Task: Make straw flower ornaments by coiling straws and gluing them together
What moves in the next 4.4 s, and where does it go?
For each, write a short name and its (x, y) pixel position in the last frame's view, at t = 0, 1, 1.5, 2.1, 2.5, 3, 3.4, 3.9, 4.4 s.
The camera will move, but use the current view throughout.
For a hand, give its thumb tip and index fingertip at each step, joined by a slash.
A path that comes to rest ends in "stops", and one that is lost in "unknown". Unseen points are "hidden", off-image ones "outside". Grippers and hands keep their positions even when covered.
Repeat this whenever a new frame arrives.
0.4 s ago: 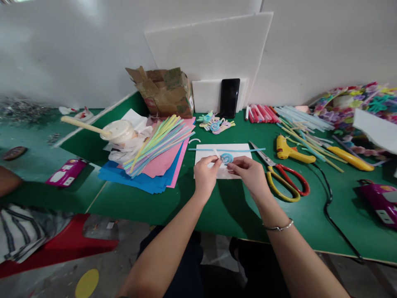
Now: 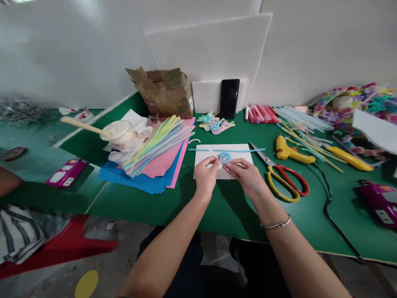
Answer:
left hand: (219, 159)/(221, 162) (219, 158)/(221, 160) (222, 162)/(224, 163) (223, 160)/(223, 161) (222, 159)/(222, 162) (220, 158)/(222, 154) (214, 155)/(218, 148) (219, 157)/(223, 152) (221, 159)/(223, 156)
right hand: (227, 164)/(232, 163) (230, 161)/(231, 159) (237, 159)/(237, 157) (231, 162)/(233, 160) (228, 162)/(229, 161) stops

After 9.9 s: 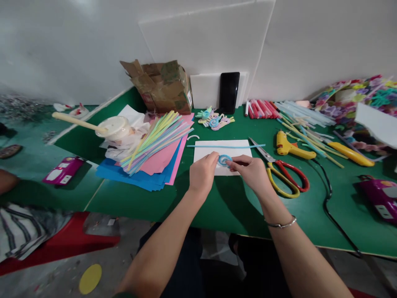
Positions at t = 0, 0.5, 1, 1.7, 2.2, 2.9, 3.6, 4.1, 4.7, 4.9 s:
left hand: (217, 158)/(220, 160) (219, 157)/(222, 156) (221, 157)/(222, 158) (223, 160)/(224, 160) (225, 159)/(222, 158) (226, 165)/(223, 159) (224, 159)/(223, 156) (226, 163)/(225, 160) stops

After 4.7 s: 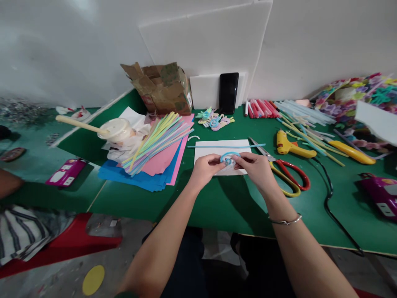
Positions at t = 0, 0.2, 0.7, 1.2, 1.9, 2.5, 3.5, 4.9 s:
coiled light blue and white straw piece: (229, 159) (229, 160) (229, 162) (227, 162) (221, 157) (220, 155) (218, 154) (222, 155)
left hand: (227, 164)/(226, 162) (227, 165)/(226, 163) (228, 166)/(225, 167) (228, 166)/(222, 170) (224, 159)/(221, 160) (224, 158)/(219, 162) (223, 157)/(216, 161) (226, 161)/(219, 167)
right hand: (232, 156)/(232, 160) (231, 156)/(231, 160) (228, 160)/(229, 163) (229, 159)/(229, 162) (228, 156)/(227, 163) (226, 159)/(226, 162) (222, 161)/(223, 161) (226, 159)/(226, 158)

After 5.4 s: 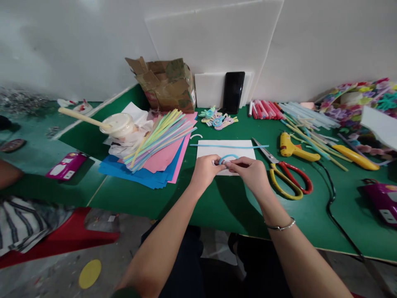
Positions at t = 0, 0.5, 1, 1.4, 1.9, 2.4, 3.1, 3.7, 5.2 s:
coiled light blue and white straw piece: (226, 160) (233, 153) (233, 152) (233, 152) (231, 153) (231, 155) (227, 152) (230, 152) (228, 159)
left hand: (227, 165)/(222, 170) (229, 158)/(226, 154) (227, 154)/(225, 152) (226, 154)/(225, 152) (223, 152)/(224, 151) (225, 158)/(224, 155) (223, 155)/(222, 152) (224, 155)/(224, 154) (224, 163)/(223, 163)
right hand: (226, 163)/(228, 164) (234, 154)/(235, 156) (235, 153)/(236, 155) (234, 154)/(235, 155) (230, 157)/(231, 158) (228, 159)/(230, 159) (229, 157)/(230, 155) (228, 158)/(231, 159) (230, 161)/(231, 161)

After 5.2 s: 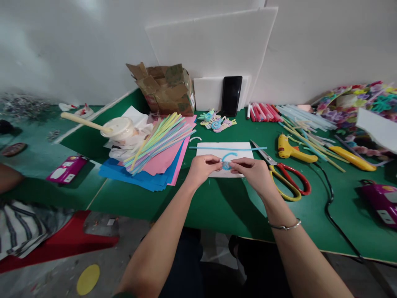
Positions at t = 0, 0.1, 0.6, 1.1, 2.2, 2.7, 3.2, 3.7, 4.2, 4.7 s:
coiled light blue and white straw piece: (227, 161) (227, 162) (227, 160) (226, 157) (226, 155) (227, 155) (222, 151) (231, 164) (228, 164) (228, 165)
left hand: (223, 165)/(222, 165) (223, 166)/(223, 165) (223, 161)/(219, 158) (218, 157)/(222, 153) (221, 155)/(221, 152) (222, 157)/(221, 155) (219, 154)/(215, 151) (231, 163)/(227, 161) (227, 164)/(224, 163) (226, 163)/(224, 162)
right hand: (229, 164)/(230, 163) (228, 165)/(230, 165) (227, 163)/(228, 163) (225, 161)/(227, 160) (226, 161)/(228, 160) (226, 159)/(228, 159) (241, 152)/(240, 151) (235, 169)/(231, 162) (233, 170)/(230, 162) (232, 170)/(228, 163)

